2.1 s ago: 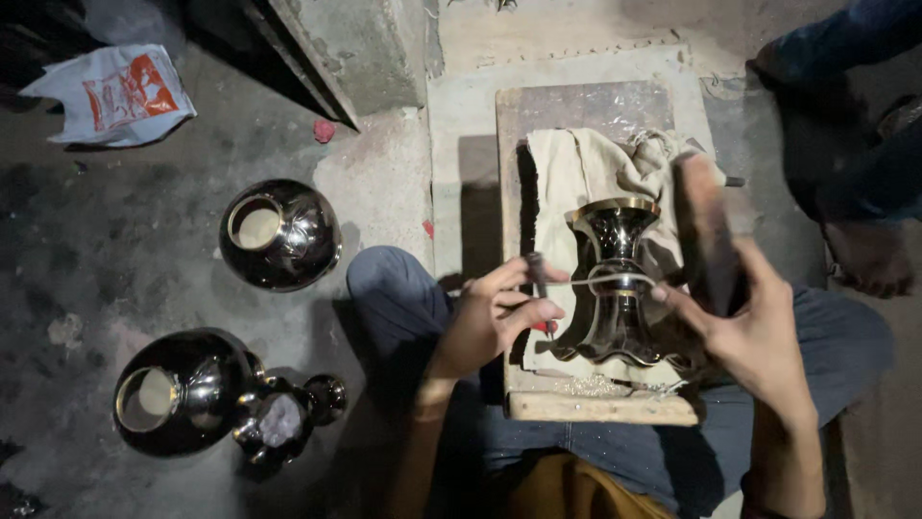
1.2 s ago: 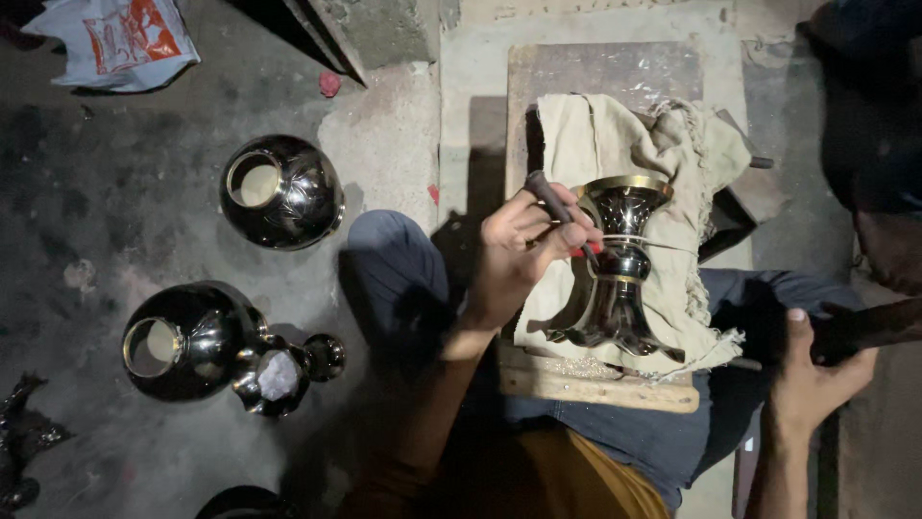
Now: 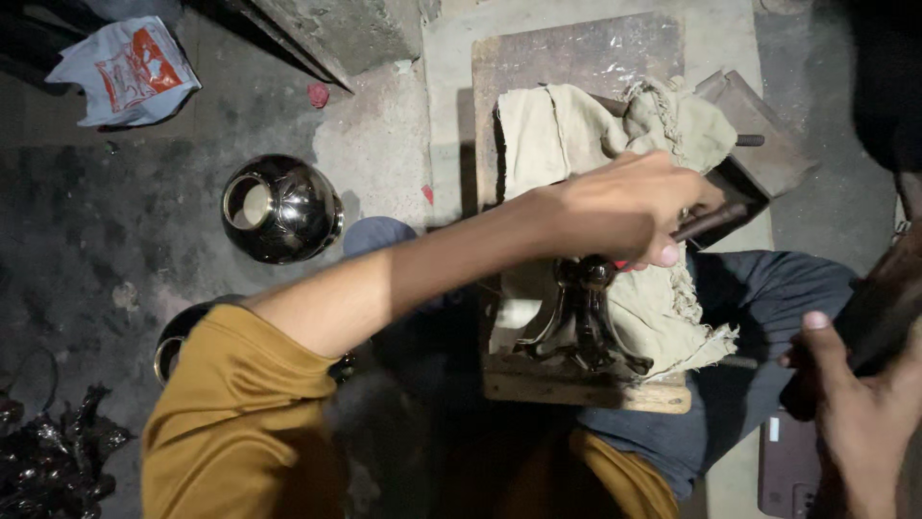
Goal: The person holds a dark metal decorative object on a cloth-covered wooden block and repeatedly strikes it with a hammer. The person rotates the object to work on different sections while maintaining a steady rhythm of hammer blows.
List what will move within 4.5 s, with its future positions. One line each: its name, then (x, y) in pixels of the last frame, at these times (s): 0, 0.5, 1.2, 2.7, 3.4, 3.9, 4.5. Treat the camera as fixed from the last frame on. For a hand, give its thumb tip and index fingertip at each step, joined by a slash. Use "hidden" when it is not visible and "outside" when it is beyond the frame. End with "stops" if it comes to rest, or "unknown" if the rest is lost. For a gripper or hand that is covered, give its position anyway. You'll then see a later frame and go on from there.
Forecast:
metal chisel with red tip: (689, 232) (693, 238) (722, 231) (699, 286) (699, 257) (709, 237) (694, 224)
wooden mallet stick: (869, 320) (857, 281) (804, 266) (776, 348) (859, 335) (877, 293) (901, 198)
left hand: (655, 249)/(695, 221) (659, 255)/(701, 226) (660, 228)/(727, 212) (661, 293)/(723, 276) (668, 269)/(724, 232) (666, 261)/(728, 210) (642, 261)/(701, 193)
right hand: (811, 323)/(877, 291) (777, 310)/(833, 269) (784, 325)/(843, 253) (717, 384)/(807, 331) (780, 348)/(872, 314) (779, 304)/(830, 246) (824, 275)/(826, 257)

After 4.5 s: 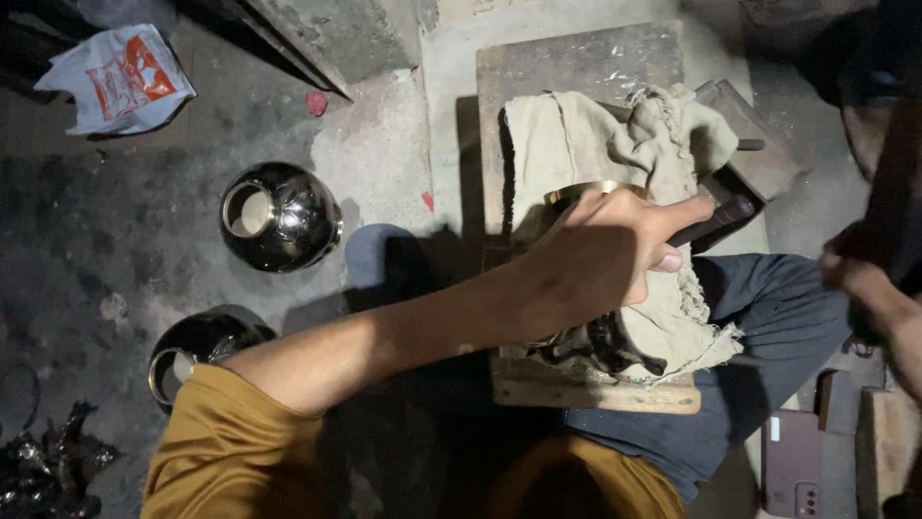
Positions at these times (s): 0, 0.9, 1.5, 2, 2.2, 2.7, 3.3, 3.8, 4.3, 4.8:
metal chisel with red tip: (703, 226) (711, 245) (714, 267) (712, 287) (713, 266) (710, 274) (710, 268) (706, 240) (671, 220) (658, 228)
wooden mallet stick: (890, 202) (865, 297) (836, 331) (838, 366) (820, 355) (852, 366) (817, 323) (816, 248) (861, 116) (755, 187)
left hand: (652, 264)/(709, 197) (673, 272)/(737, 216) (678, 286)/(750, 247) (670, 289)/(743, 280) (676, 279)/(743, 253) (683, 284)/(746, 250) (678, 284)/(745, 253) (666, 269)/(716, 212) (651, 253)/(669, 209) (648, 255)/(665, 216)
right hand: (820, 276)/(820, 260) (786, 338)/(839, 264) (746, 369)/(837, 293) (747, 400)/(821, 335) (749, 398)/(843, 346) (774, 378)/(857, 338) (772, 361)/(819, 311) (782, 311)/(837, 255) (819, 266)/(810, 165) (835, 253)/(793, 157)

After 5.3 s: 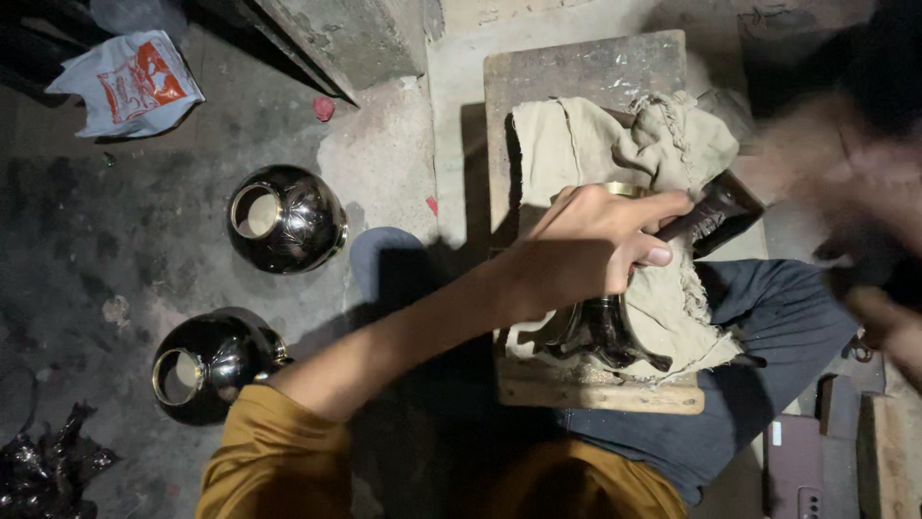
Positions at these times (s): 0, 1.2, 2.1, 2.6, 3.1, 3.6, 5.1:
metal chisel with red tip: (684, 225) (714, 278) (710, 263) (697, 233) (639, 214) (612, 229) (706, 287)
wooden mallet stick: (828, 166) (811, 298) (812, 383) (834, 252) (759, 141) (670, 179) (863, 320)
left hand: (663, 256)/(682, 214) (676, 291)/(735, 263) (684, 281)/(745, 242) (670, 263)/(708, 212) (625, 246)/(638, 211) (615, 244)/(617, 212) (647, 276)/(711, 268)
right hand: (837, 283)/(831, 242) (773, 357)/(883, 289) (807, 338)/(834, 338) (813, 290)/(821, 316) (786, 193)/(767, 99) (768, 182)/(738, 69) (796, 336)/(826, 306)

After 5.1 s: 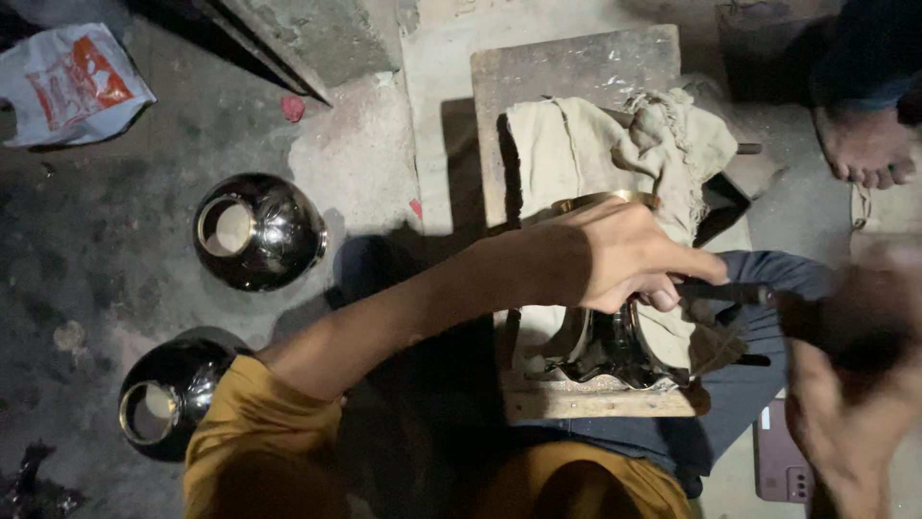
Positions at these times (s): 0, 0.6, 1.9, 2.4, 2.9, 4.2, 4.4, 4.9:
metal chisel with red tip: (713, 291) (681, 232) (623, 230) (593, 244) (600, 238) (670, 284) (630, 242) (654, 225)
wooden mallet stick: (864, 317) (867, 318) (743, 83) (614, 177) (614, 160) (881, 288) (768, 269) (775, 191)
left hand: (651, 281)/(717, 272) (658, 266)/(686, 209) (621, 250)/(619, 245) (602, 256)/(601, 249) (608, 255)/(608, 245) (623, 282)/(669, 279) (617, 259)/(654, 225) (629, 242)/(656, 211)
right hand: (797, 334)/(828, 305) (794, 300)/(818, 302) (733, 169)/(712, 103) (721, 155)/(647, 98) (738, 179)/(685, 115) (813, 328)/(821, 248) (775, 321)/(788, 250) (779, 235)/(770, 178)

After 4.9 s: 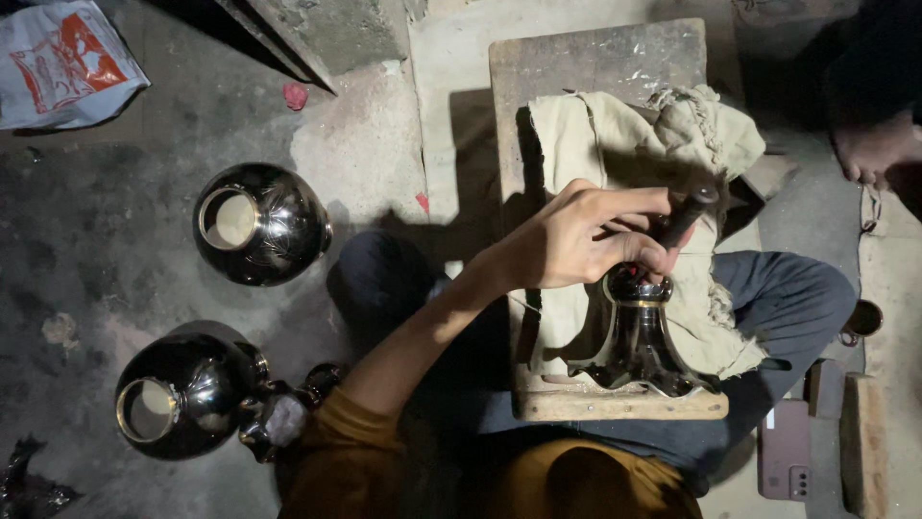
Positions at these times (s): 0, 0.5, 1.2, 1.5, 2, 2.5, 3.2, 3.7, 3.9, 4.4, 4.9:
metal chisel with red tip: (680, 226) (673, 237) (606, 235) (596, 243) (590, 246) (623, 241) (627, 273) (638, 254) (643, 246) (662, 247) (626, 243)
wooden mallet stick: (802, 193) (812, 112) (608, 165) (599, 166) (594, 142) (678, 83) (746, 232) (733, 276) (775, 213) (833, 154) (705, 183)
left hand: (653, 243)/(682, 212) (648, 258)/(665, 246) (611, 241)/(615, 238) (606, 249)/(609, 255) (609, 258)/(610, 263) (622, 252)/(626, 243) (632, 268)/(655, 263) (608, 293)/(631, 277) (633, 254)/(641, 257) (646, 264)/(670, 256) (620, 256)/(634, 253)
right hand: (800, 237)/(794, 180) (789, 193)/(772, 141) (744, 150)/(720, 119) (713, 139)/(643, 88) (744, 149)/(697, 81) (813, 178)/(749, 112) (817, 247)/(801, 191) (828, 309)/(789, 225) (805, 276)/(797, 195) (801, 217)/(775, 156) (801, 196)/(763, 151)

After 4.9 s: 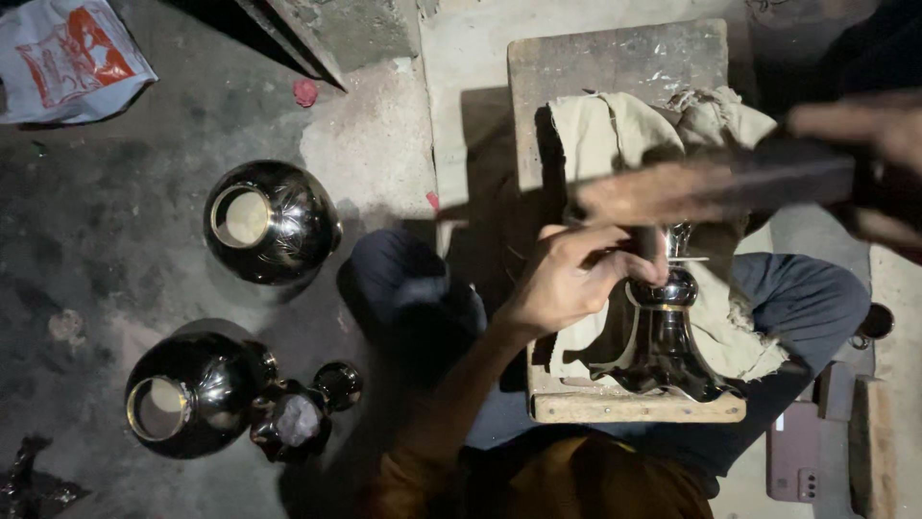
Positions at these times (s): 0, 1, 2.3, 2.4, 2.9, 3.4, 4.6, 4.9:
metal chisel with red tip: (648, 245) (596, 243) (627, 240) (629, 243) (622, 258) (603, 235) (605, 244) (601, 250)
wooden mallet stick: (720, 185) (555, 136) (681, 163) (765, 83) (757, 201) (739, 196) (638, 129) (627, 182)
left hand: (642, 258)/(656, 255) (616, 258)/(622, 256) (634, 258)/(644, 257) (636, 258)/(645, 259) (618, 260)/(640, 264) (605, 249)/(623, 258) (614, 258)/(617, 273) (606, 261)/(616, 272)
right hand: (819, 199)/(781, 154) (693, 130)/(650, 90) (832, 186)/(790, 88) (823, 181)/(821, 92) (848, 236)/(823, 131) (839, 237)/(826, 164) (758, 160)/(715, 107) (770, 150)/(694, 92)

